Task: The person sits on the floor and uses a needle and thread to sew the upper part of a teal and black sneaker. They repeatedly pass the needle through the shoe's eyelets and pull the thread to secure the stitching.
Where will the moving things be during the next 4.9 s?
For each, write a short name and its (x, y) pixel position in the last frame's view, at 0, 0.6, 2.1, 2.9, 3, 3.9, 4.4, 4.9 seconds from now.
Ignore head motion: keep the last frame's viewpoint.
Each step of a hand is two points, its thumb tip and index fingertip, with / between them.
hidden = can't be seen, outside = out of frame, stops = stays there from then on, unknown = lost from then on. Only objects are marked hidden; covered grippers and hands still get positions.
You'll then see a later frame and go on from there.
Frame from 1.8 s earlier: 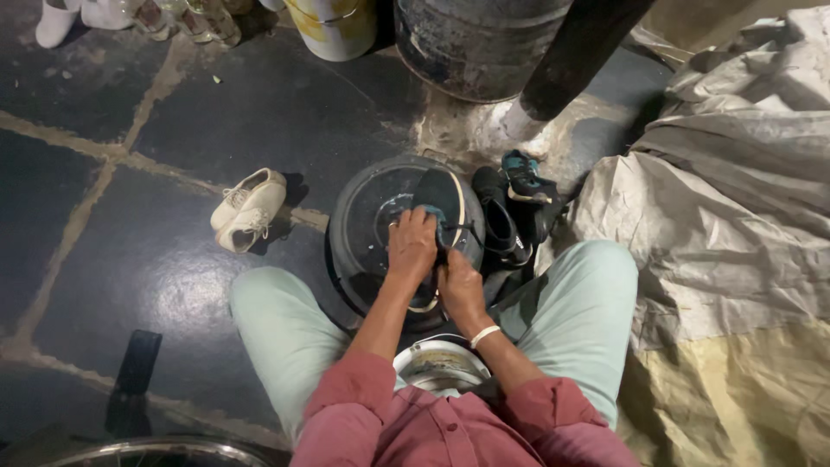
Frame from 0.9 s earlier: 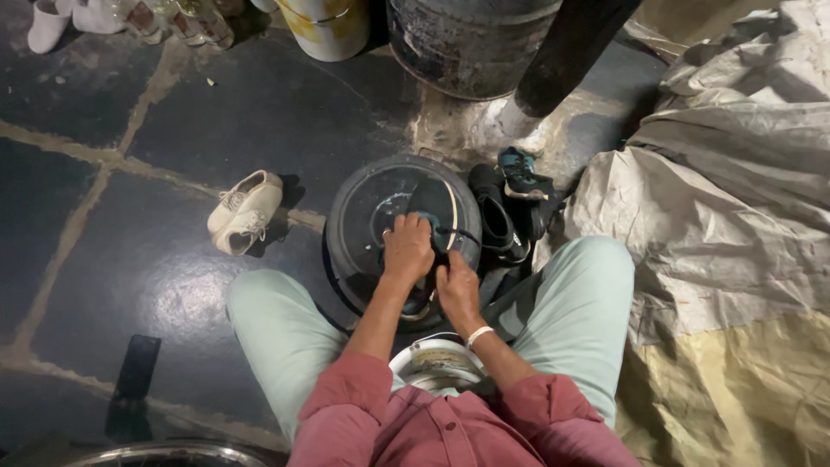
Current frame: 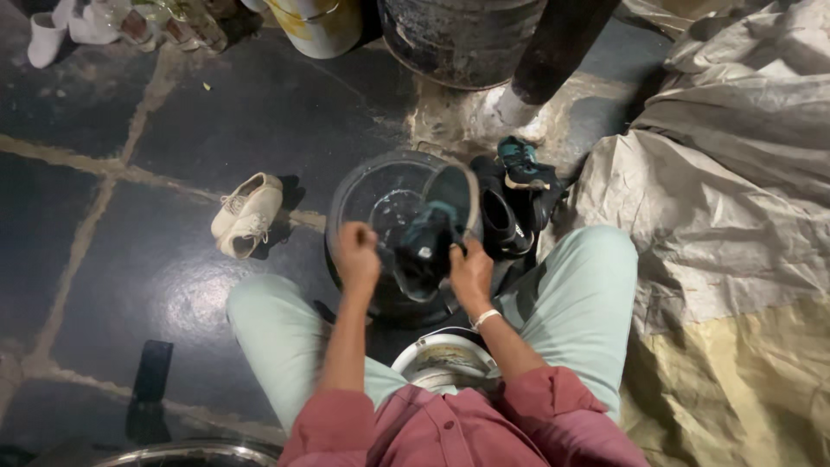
teal and black sneaker: (434, 233) (418, 238) (400, 235) stops
black shoelace: (409, 237) (328, 229) (341, 205) (452, 252) (453, 252) (432, 264) (413, 271) (428, 257)
left hand: (372, 234)/(367, 233) (238, 213)/(248, 212) (315, 197)/(308, 174) (418, 211)/(403, 180) (434, 240)/(434, 205) (392, 257)/(397, 232) (401, 260)/(388, 219) (420, 258)/(417, 234)
right hand: (455, 243)/(464, 238) (448, 248)/(452, 249) (414, 236)/(421, 217) (488, 212)/(483, 200) (497, 203)/(492, 191) (466, 253)/(466, 239) (439, 278)/(443, 244) (440, 260)/(441, 250)

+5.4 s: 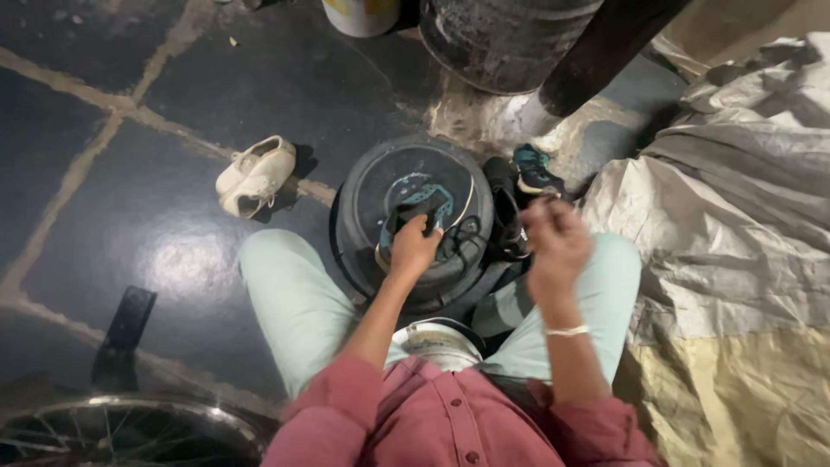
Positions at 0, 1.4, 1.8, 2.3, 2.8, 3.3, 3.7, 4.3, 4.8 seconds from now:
teal and black sneaker: (423, 211) (425, 235) (421, 232) stops
black shoelace: (467, 235) (456, 261) (456, 257) (451, 260) (443, 268) (440, 268) (436, 267) (430, 263) (430, 254)
left hand: (440, 228)/(425, 216) (416, 240)/(416, 235) (420, 242)/(417, 231) (419, 244)/(416, 236) (417, 252)/(419, 239) (419, 250)/(421, 243) (416, 248)/(420, 243) (414, 252)/(417, 245) (406, 241)/(408, 240)
right hand: (538, 206)/(534, 212) (497, 237)/(494, 236) (494, 237)/(491, 235) (457, 249)/(455, 248) (436, 255)/(432, 256) (437, 256)/(434, 257) (436, 253)/(435, 252) (430, 251)/(429, 254) (428, 252)/(426, 249)

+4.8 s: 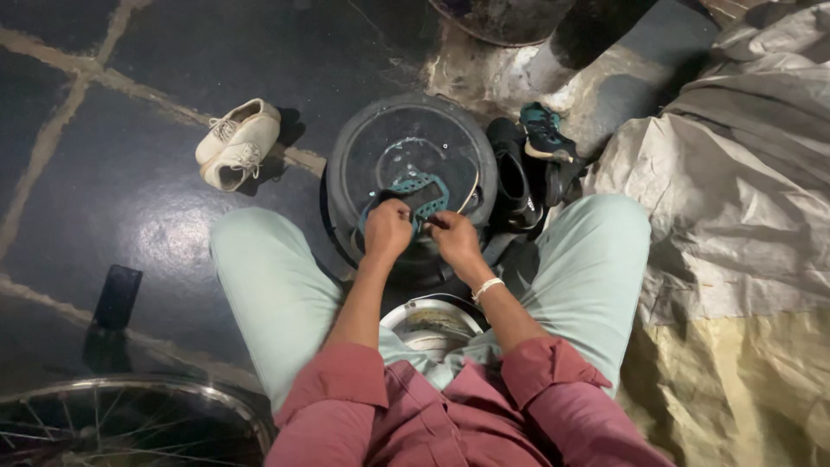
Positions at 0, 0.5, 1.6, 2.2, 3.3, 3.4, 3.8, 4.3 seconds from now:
black shoelace: (429, 227) (419, 224) (427, 215) (378, 202) (414, 239) (435, 216) (443, 196) (461, 197)
left hand: (404, 212)/(406, 211) (408, 215)/(408, 211) (409, 210)/(419, 197) (360, 182)/(363, 166) (393, 201)/(396, 200) (392, 198)/(391, 198) (406, 203)/(404, 199) (412, 213)/(415, 207)
right hand: (428, 224)/(426, 222) (438, 238)/(419, 207) (440, 230)/(421, 205) (442, 227)/(434, 205) (435, 243)/(441, 242) (450, 235)/(451, 235) (441, 216)/(453, 216) (423, 224)/(432, 228)

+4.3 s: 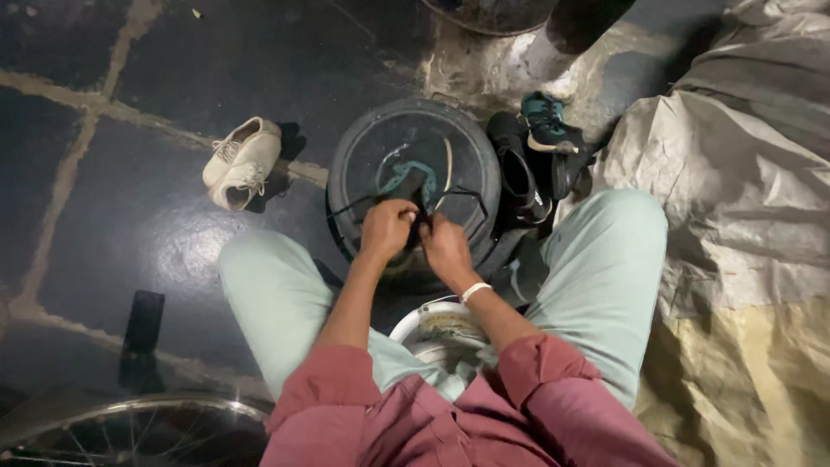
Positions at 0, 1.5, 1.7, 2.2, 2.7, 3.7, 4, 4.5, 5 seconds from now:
teal and black sneaker: (411, 195) (422, 192) (420, 192) (422, 195) (423, 192) (428, 189) stops
black shoelace: (460, 195) (453, 216) (466, 184) (435, 243) (431, 234) (433, 222) (422, 206) (420, 204) (420, 194)
left hand: (411, 214)/(414, 208) (441, 234)/(450, 231) (411, 216)/(417, 208) (404, 191)/(410, 213) (425, 219)/(426, 214) (403, 179)/(404, 177) (399, 179)/(401, 178) (402, 178)/(403, 179) (407, 180)/(407, 179)
right hand: (423, 225)/(433, 228) (474, 176)/(466, 161) (517, 153)/(514, 140) (419, 217)/(426, 197) (442, 197)/(438, 196) (433, 202)/(432, 194) (424, 198)/(423, 199) (427, 199)/(424, 198) (428, 194)/(429, 195)

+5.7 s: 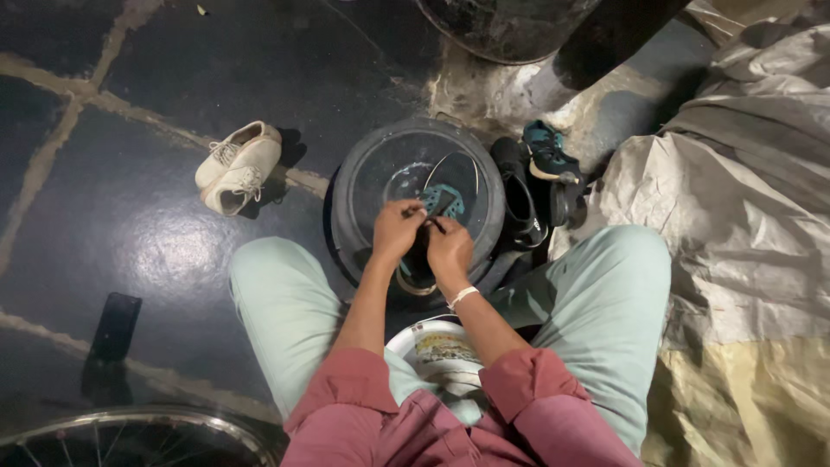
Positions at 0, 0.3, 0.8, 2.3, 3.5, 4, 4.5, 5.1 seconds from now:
teal and black sneaker: (436, 221) (435, 223) (435, 225) (434, 224) (432, 204) (434, 224) (441, 238) (433, 230)
black shoelace: (428, 219) (421, 219) (420, 212) (441, 233) (453, 189) (457, 182) (463, 199) (487, 188)
left hand: (423, 210)/(419, 205) (420, 212)/(419, 210) (414, 211)/(413, 207) (411, 213)/(416, 207) (438, 166)/(435, 144) (462, 80)/(468, 69) (493, 67)/(496, 64) (450, 66)/(455, 30)
right hand: (432, 223)/(433, 220) (422, 229)/(432, 220) (438, 227)/(427, 208) (459, 247)/(463, 244) (480, 204)/(477, 190) (516, 142)/(501, 132) (573, 100)/(555, 84) (588, 66)/(589, 57)

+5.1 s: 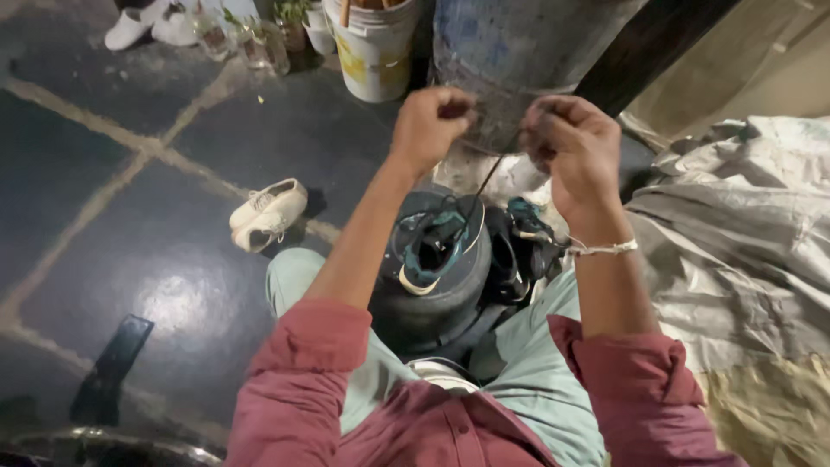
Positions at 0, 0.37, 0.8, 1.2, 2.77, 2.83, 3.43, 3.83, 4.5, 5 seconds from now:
teal and black sneaker: (438, 244) (443, 226) (447, 221) (445, 213) (447, 234) (449, 236) (447, 245) (441, 251) (439, 245) (442, 261)
black shoelace: (482, 184) (470, 195) (461, 201) (471, 202) (480, 139) (486, 134) (489, 123) (491, 116) (475, 152) (504, 183)
left hand: (460, 125)/(464, 106) (424, 198)/(414, 203) (439, 195)/(433, 199) (463, 145)/(463, 156) (522, 59)/(521, 84) (522, 62)/(520, 87) unknown
right hand: (537, 113)/(538, 111) (506, 197)/(505, 202) (482, 214)/(482, 216) (512, 192)/(511, 192) (424, 256)/(432, 224) (421, 262)/(429, 226) (408, 265)/(427, 241) (408, 284)/(423, 250) (426, 272)/(441, 252) (464, 206)/(465, 216)

